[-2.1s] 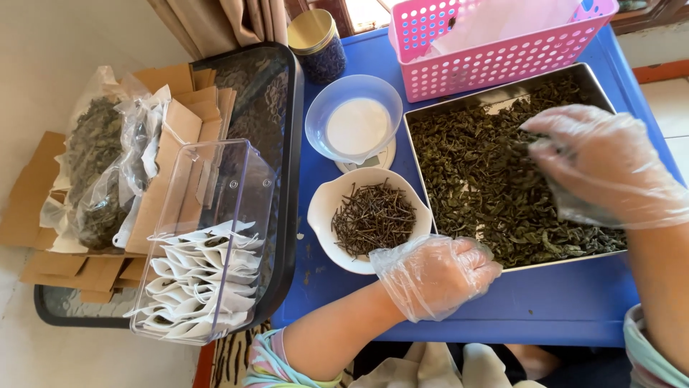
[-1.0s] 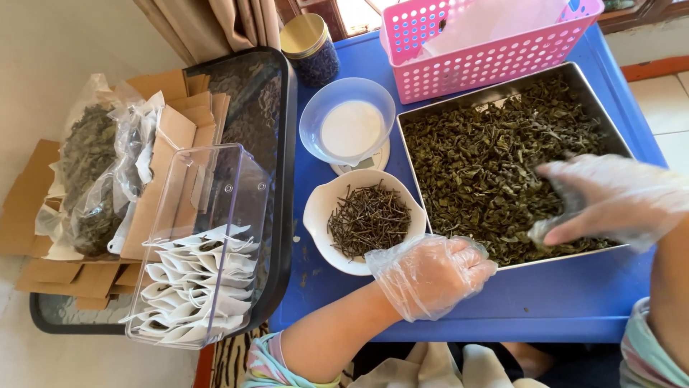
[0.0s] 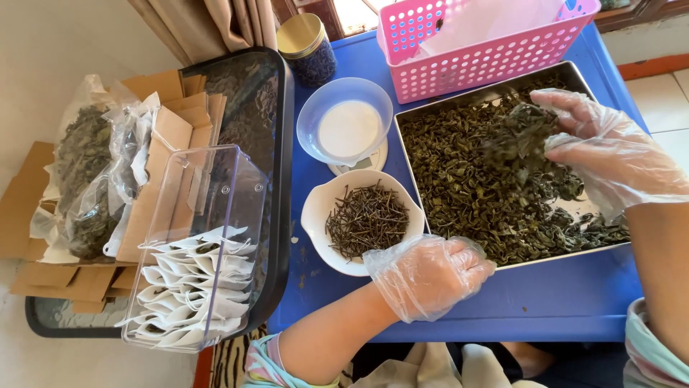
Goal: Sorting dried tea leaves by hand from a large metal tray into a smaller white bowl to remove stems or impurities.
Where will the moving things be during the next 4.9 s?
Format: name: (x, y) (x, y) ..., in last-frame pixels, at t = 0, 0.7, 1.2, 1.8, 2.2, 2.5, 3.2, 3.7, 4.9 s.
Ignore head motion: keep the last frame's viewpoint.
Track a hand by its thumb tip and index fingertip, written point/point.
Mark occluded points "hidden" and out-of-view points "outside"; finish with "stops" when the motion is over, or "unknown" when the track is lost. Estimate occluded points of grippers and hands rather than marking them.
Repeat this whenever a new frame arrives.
dried green tea leaves: (519, 140) (497, 178) (486, 172) (496, 177) (493, 177) (489, 179) (505, 150) (479, 177) (479, 177)
thin tea stem: hidden hidden hidden hidden hidden hidden hidden (492, 161) (460, 200)
left hand: (473, 268)/(483, 267) (474, 267)/(481, 268) (468, 274)/(489, 263) (471, 275)/(482, 270) (472, 275)/(484, 270) (467, 276)/(484, 267) (464, 280)/(488, 268) (476, 270)/(481, 255) (445, 231)/(453, 208)
right hand: (550, 152)/(531, 99) (549, 142)/(524, 127) (500, 176)/(471, 155) (523, 148)/(517, 122) (511, 159)/(499, 135) (499, 218)/(487, 208) (509, 206)/(453, 164) (493, 168)/(490, 166) (478, 196)/(474, 200)

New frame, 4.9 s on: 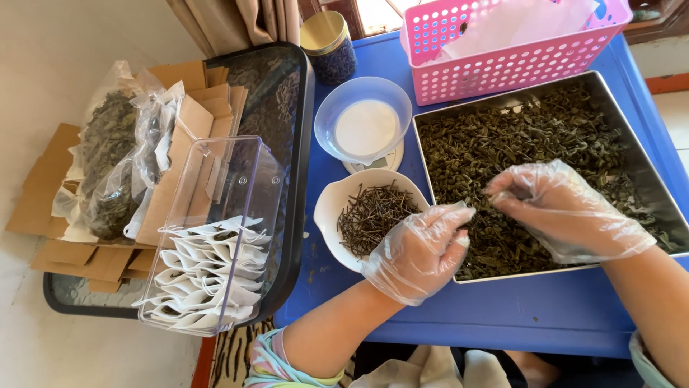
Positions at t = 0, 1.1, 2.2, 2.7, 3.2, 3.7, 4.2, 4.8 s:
dried green tea leaves: (511, 160) (511, 160) (518, 176) (526, 176) (522, 179) (539, 156) (515, 177) (512, 176)
left hand: (461, 232)/(471, 208) (396, 198)/(409, 184) (476, 253)/(490, 247) (480, 267)/(486, 264) (469, 268)/(479, 270) (473, 270)/(483, 271) (477, 277)/(478, 273) (461, 279)/(468, 278)
right hand: (495, 198)/(490, 203) (535, 186)/(503, 177) (538, 174)/(517, 158) (543, 163)/(545, 142) (526, 222)/(525, 176) (556, 157)/(551, 116) (523, 183)/(518, 163) (537, 177)/(524, 168)

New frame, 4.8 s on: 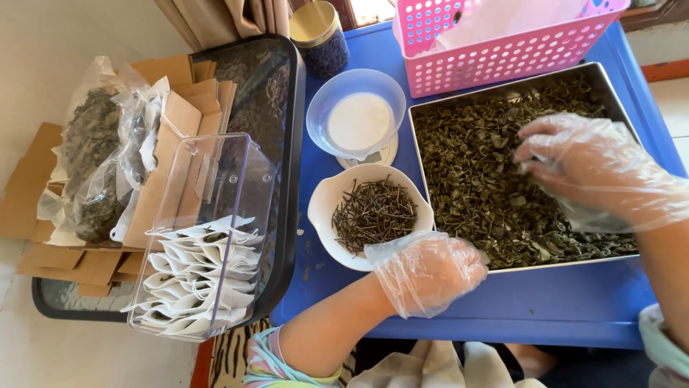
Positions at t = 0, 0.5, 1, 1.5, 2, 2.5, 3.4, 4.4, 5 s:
dried green tea leaves: (506, 172) (508, 143) (499, 170) (486, 173) (490, 170) (490, 166) (497, 140) (497, 140) (513, 155)
left hand: (455, 276)/(462, 274) (453, 280)/(465, 273) (460, 273)/(462, 274) (461, 278)/(464, 275) (461, 276)/(463, 275) (462, 272)/(462, 275) (449, 214)/(449, 187) (387, 199)/(407, 184) (432, 211)/(440, 188)
right hand: (531, 172)/(518, 163) (480, 205)/(464, 180) (517, 149)/(505, 138) (497, 164)/(485, 153) (498, 165)/(500, 164) (492, 179)/(499, 169) (478, 193)/(482, 209) (502, 166)/(497, 169) (471, 228)/(461, 207)

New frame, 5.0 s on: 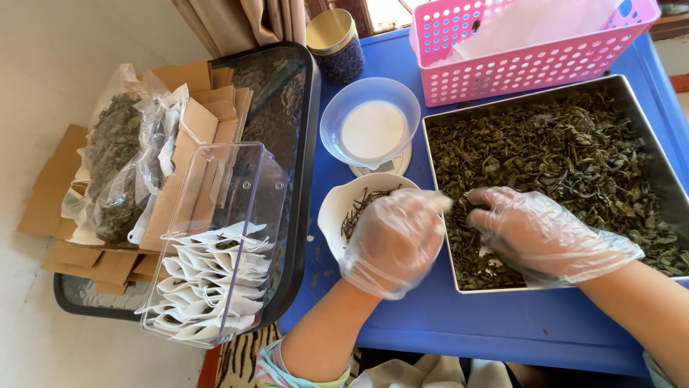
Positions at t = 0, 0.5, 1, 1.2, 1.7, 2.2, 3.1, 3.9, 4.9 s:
dried green tea leaves: (527, 172) (517, 176) (509, 153) (517, 169) (499, 168) (501, 160) (518, 154) (519, 174) (519, 174)
tea stem with leaf: hidden hidden hidden hidden hidden hidden hidden (512, 174) (488, 244)
left hand: (442, 225)/(451, 201) (507, 307)/(543, 294) (492, 291)/(518, 272) (504, 304)/(530, 283) (498, 300)/(524, 285) (500, 301)/(524, 284) (501, 300)/(526, 282) (500, 299)/(527, 282) (485, 247)/(479, 252)
right hand: (483, 241)/(473, 220) (526, 164)/(519, 136) (489, 205)/(492, 186) (524, 178)/(530, 157) (507, 202)/(514, 193) (497, 206)/(494, 180) (514, 213)/(496, 201) (528, 181)/(512, 168) (498, 252)/(486, 250)

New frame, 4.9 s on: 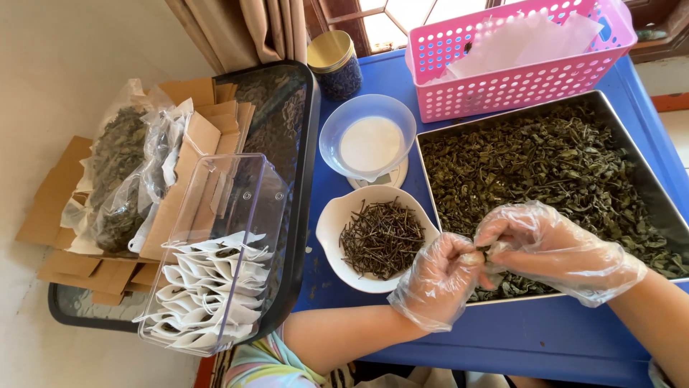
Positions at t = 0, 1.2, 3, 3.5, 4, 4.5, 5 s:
dried green tea leaves: (533, 178) (533, 178) (533, 178) (530, 197) (496, 204) (514, 197) (522, 200)
left hand: (480, 255)/(475, 260) (471, 252)/(470, 260) (422, 228)/(429, 210) (490, 302)/(492, 294) (463, 295)/(464, 303) (461, 301)/(462, 302) (473, 314)/(491, 294)
right hand: (492, 258)/(481, 256) (485, 259)/(483, 260) (559, 175)/(583, 183) (531, 206)/(520, 181) (502, 234)/(492, 187) (533, 207)/(514, 186) (558, 177)/(549, 164)

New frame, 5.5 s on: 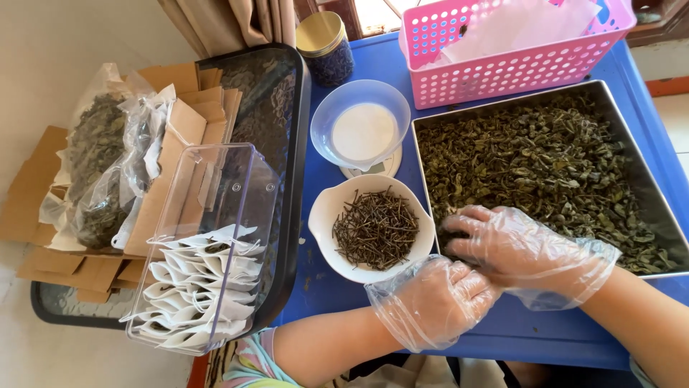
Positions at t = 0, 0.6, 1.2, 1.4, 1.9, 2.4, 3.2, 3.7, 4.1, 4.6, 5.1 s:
dried green tea leaves: (522, 181) (519, 176) (522, 170) (522, 165) (467, 199) (511, 169) (493, 188) stops
thin tea stem: hidden hidden hidden hidden hidden hidden hidden hidden (508, 167) (464, 225) hidden
left hand: (481, 291)/(501, 279) (476, 292)/(491, 283) (468, 290)/(475, 286) (464, 295)/(470, 290) (460, 302)/(468, 292) (465, 295)/(477, 285) (462, 290)/(469, 292) (460, 289)/(467, 289) (470, 292)/(484, 273) (453, 252)/(452, 221) (397, 228)/(389, 234)
right hand: (475, 259)/(449, 247) (544, 168)/(532, 144) (450, 250)/(433, 175) (439, 240)/(423, 169) (483, 195)/(464, 182) (553, 149)/(539, 134) (566, 150)/(538, 114) (532, 169)/(532, 165) (528, 175)/(526, 175) (477, 238)/(473, 233) (479, 226)/(469, 192)

